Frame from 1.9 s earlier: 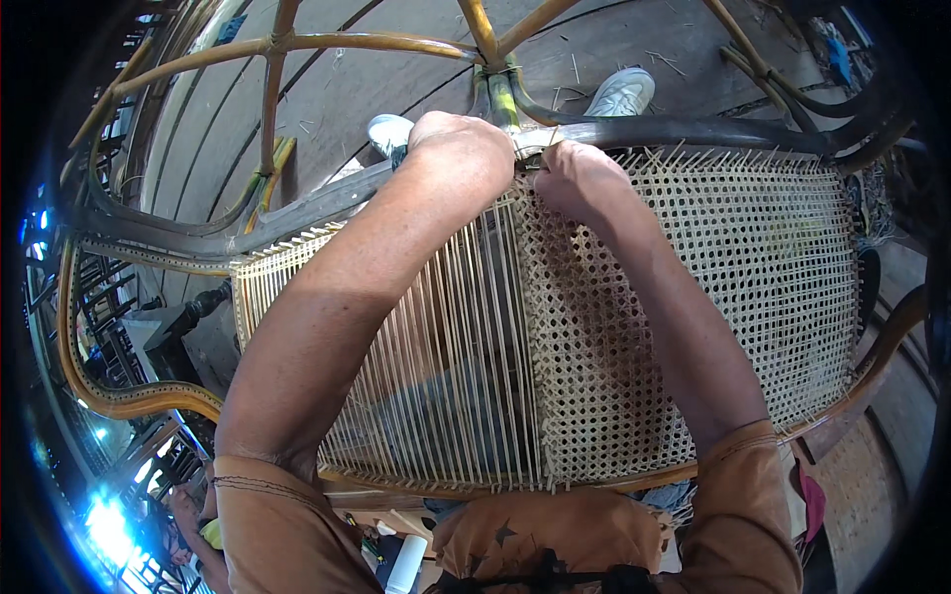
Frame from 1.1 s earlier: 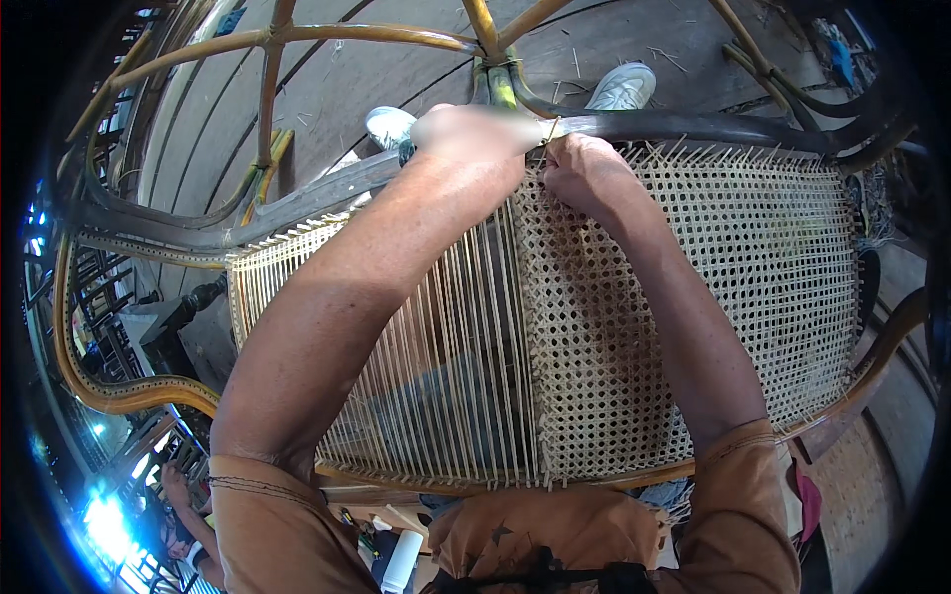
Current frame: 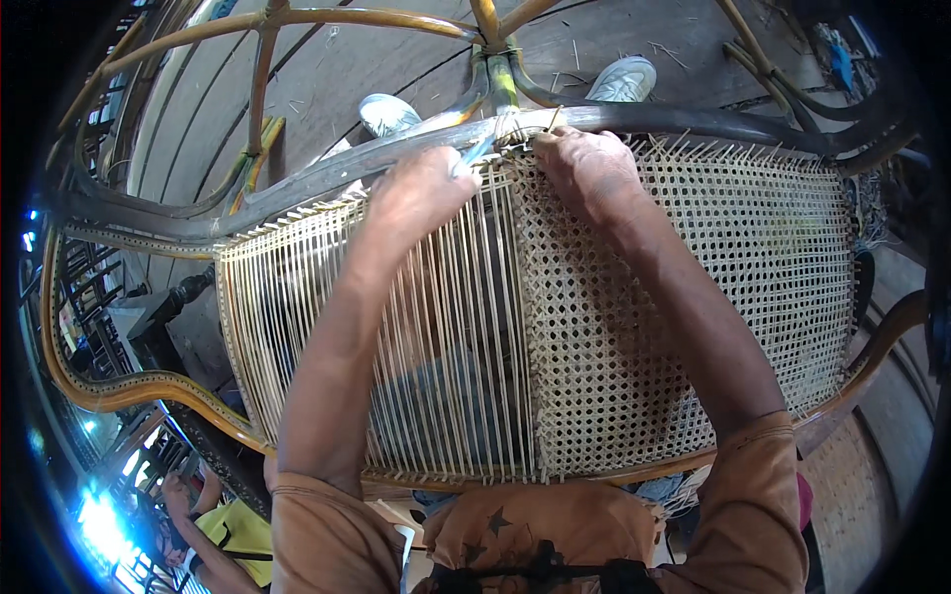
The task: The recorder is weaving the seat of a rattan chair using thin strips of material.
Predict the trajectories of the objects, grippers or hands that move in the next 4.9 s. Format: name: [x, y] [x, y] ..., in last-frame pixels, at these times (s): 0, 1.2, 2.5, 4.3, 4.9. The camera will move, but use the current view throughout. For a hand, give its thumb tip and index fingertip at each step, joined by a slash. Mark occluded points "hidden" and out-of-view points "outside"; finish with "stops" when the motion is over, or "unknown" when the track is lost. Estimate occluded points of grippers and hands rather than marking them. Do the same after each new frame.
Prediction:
small knife with dark blue handle: [471, 156] [505, 146] [496, 155] [502, 168] [516, 174]
left hand: [463, 184]/[446, 196] [490, 177]/[488, 176] [497, 181]/[495, 191] [505, 183]/[493, 167] [510, 179]/[509, 158]
right hand: [546, 155]/[545, 159] [546, 154]/[541, 141] [524, 168]/[520, 151] [548, 180]/[543, 166] [545, 179]/[538, 166]

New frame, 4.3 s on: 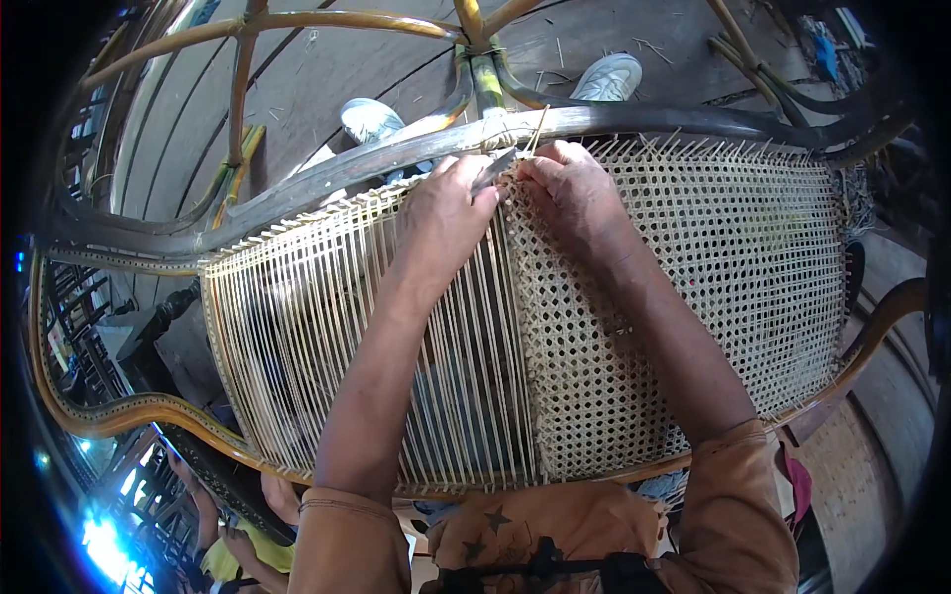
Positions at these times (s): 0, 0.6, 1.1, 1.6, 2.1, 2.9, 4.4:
small knife with dark blue handle: [490, 172] [505, 178] [515, 187] [478, 140] [493, 147] [499, 132] [501, 122]
left hand: [494, 188]/[481, 171] [499, 183]/[497, 161] [489, 188]/[500, 174] [489, 160]/[452, 118] [495, 172]/[466, 129] [499, 165]/[459, 133] [505, 161]/[471, 142]
right hand: [538, 183]/[532, 168] [534, 182]/[527, 169] [539, 182]/[523, 172] [545, 145]/[530, 132] [531, 152]/[524, 141] [533, 143]/[531, 134] [539, 140]/[533, 127]

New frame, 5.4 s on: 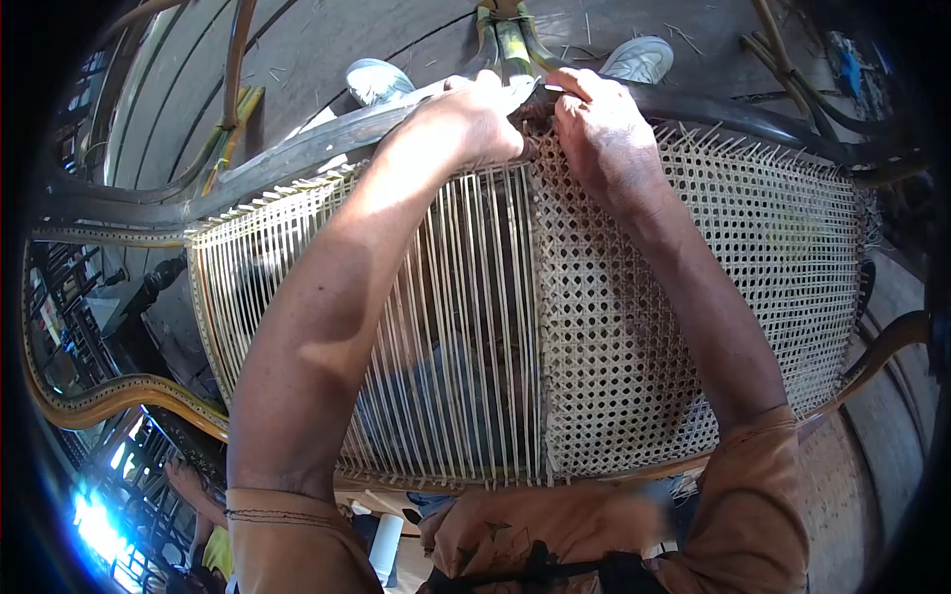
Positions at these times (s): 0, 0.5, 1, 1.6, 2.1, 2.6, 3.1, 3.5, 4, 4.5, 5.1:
small knife with dark blue handle: [519, 94] [485, 66] [552, 121] [539, 140] [422, 230] [545, 426] hidden hidden hidden hidden hidden
thin metal weaving awl: hidden hidden hidden hidden hidden hidden hidden hidden hidden [694, 507] [778, 491]
left hand: [518, 140]/[491, 101] [493, 99]/[473, 90] [528, 145]/[513, 146] [518, 158]/[505, 154] [443, 176]/[470, 201] [584, 441]/[584, 440] [579, 463]/[563, 457] [578, 454]/[564, 446] [575, 449]/[561, 439] [575, 450]/[561, 440] [514, 482]/[504, 473]
right hand: [562, 112]/[559, 98] [634, 129]/[636, 111] [617, 163]/[615, 150] [612, 162]/[609, 153] [627, 170]/[625, 154] [730, 392]/[732, 378] [724, 472]/[723, 467] [683, 481]/[685, 477] [667, 473]/[668, 463] [683, 490]/[686, 487] [856, 478]/[827, 484]

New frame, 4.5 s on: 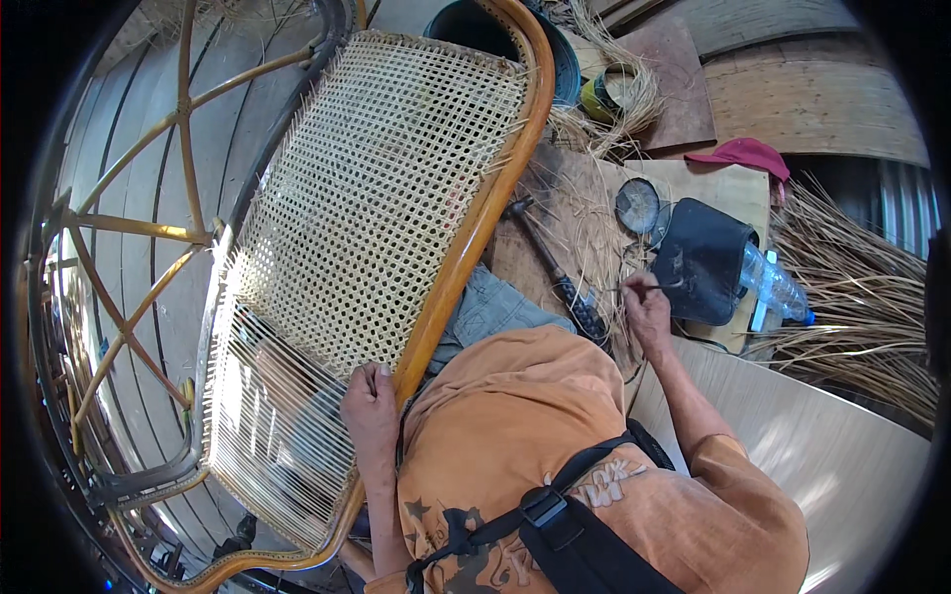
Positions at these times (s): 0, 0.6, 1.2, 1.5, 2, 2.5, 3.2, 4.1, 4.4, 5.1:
small knife with dark blue handle: hidden hidden hidden hidden hidden hidden [236, 325] [241, 296] stops
thin metal weaving awl: [661, 285] [491, 185] [193, 274] [201, 282] [207, 291] hidden hidden [249, 244] stops
left hand: [381, 369]/[379, 374] [378, 426]/[385, 428] [395, 471]/[416, 480] [389, 469]/[402, 489] [404, 474]/[421, 484] [411, 478]/[428, 478] [233, 329]/[222, 317] [242, 295]/[232, 284] [239, 299]/[229, 289] [247, 294]/[242, 291]
right hand: [625, 289]/[628, 284] [502, 46]/[487, 104] [151, 219]/[180, 244] [159, 239]/[187, 254] [173, 258]/[194, 278] [171, 290]/[195, 285] [190, 174]/[197, 201] [236, 175]/[235, 200] [237, 178]/[237, 202] [244, 181]/[238, 200]

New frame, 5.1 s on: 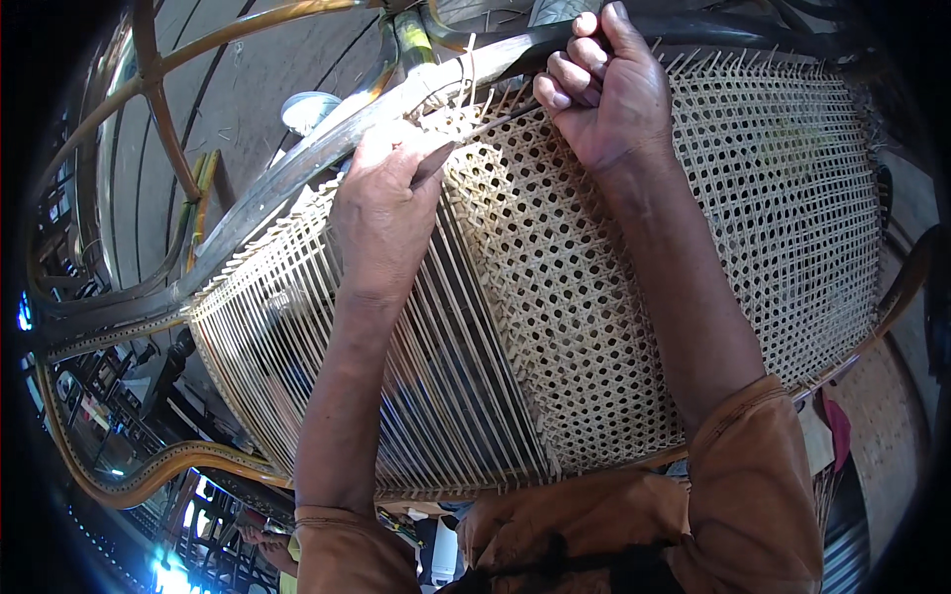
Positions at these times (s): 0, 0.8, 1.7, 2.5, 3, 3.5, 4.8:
small knife with dark blue handle: [431, 162] [415, 160] [414, 122] [407, 100] [403, 87] [404, 246] [425, 260]
thin metal weaving awl: [520, 111] [544, 86] [565, 82] [542, 87] [528, 81] [502, 84] [370, 88]
left hand: [443, 166]/[433, 149] [426, 156]/[409, 139] [435, 151]/[369, 108] [453, 125]/[436, 84] [408, 107]/[388, 106] [430, 218]/[444, 157] [453, 225]/[454, 165]
right hand: [618, 13]/[595, 29] outside/[620, 16] outside outside outside outside unknown

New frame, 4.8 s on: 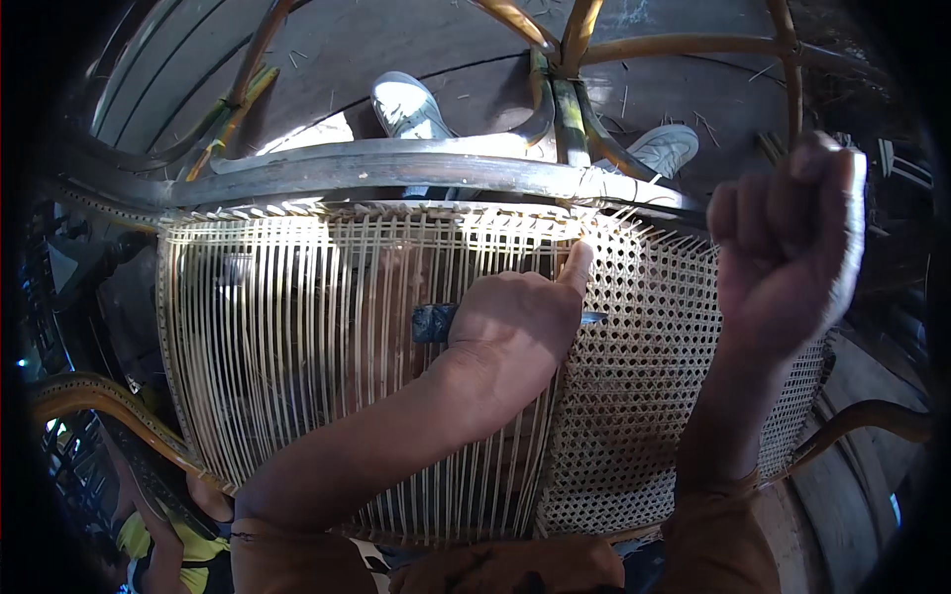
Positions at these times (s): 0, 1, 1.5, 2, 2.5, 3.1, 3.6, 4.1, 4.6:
small knife with dark blue handle: [498, 321] [494, 325] [493, 315] [491, 313] [565, 192] [424, 177] [427, 171] [431, 168] [421, 178]
thin metal weaving awl: [687, 224] [630, 215] [590, 229] [659, 248] [720, 269] [657, 256] [599, 210] hidden hidden
left hand: [542, 303]/[565, 253] [542, 304]/[564, 252] [525, 309]/[554, 257] [529, 296]/[559, 247] [574, 213]/[548, 147] [570, 223]/[539, 193] [562, 219]/[541, 202] [557, 214]/[555, 176] [570, 245]/[573, 172]
right hand: [852, 178]/[794, 166] [691, 88]/[672, 123] [578, 112]/[573, 162] [833, 128]/[798, 172] [829, 215]/[794, 226] [761, 181]/[735, 196] [605, 149]/[595, 177] [610, 103]/[591, 122] [842, 383]/[823, 377]

